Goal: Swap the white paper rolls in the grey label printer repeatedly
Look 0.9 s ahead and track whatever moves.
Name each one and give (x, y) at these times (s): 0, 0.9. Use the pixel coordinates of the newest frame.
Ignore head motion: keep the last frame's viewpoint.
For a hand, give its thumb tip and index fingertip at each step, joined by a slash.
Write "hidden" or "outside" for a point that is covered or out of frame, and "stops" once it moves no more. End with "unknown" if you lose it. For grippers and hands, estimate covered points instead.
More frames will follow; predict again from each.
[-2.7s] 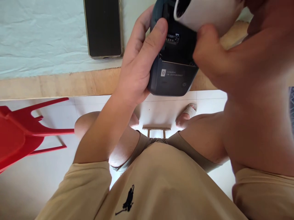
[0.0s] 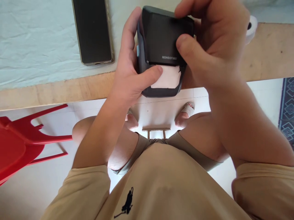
white paper roll with wide black core: (165, 76) (157, 76)
left hand: (163, 77)/(153, 11) (126, 14)/outside
right hand: (188, 41)/(182, 9) (180, 40)/outside

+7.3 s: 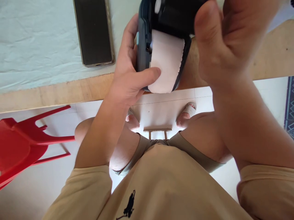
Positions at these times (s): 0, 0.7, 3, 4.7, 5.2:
white paper roll with small core: (167, 49) (164, 77) (159, 41) (217, 30) (217, 30)
left hand: (161, 69)/(166, 13) (153, 46)/(147, 18) (147, 38)/(152, 34) (147, 37)/(155, 39) (148, 35)/(156, 37)

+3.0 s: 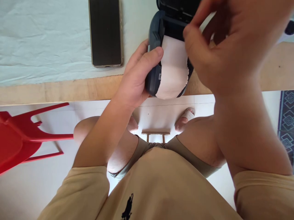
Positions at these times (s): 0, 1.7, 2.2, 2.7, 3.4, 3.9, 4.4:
grey label printer: (171, 54) (174, 58) (175, 57) (176, 57) (170, 59) (173, 57) (180, 58)
white paper roll with small core: (175, 52) (226, 48) stops
white paper roll with wide black core: (288, 29) (288, 29) (245, 34) (215, 38) (172, 54) (176, 57) (181, 61)
left hand: (162, 48)/(167, 45) (162, 47)/(168, 49) (163, 45)/(169, 47) (164, 45)/(170, 51) (161, 44)/(164, 50) (172, 64)/(167, 31) (178, 71)/(171, 28)

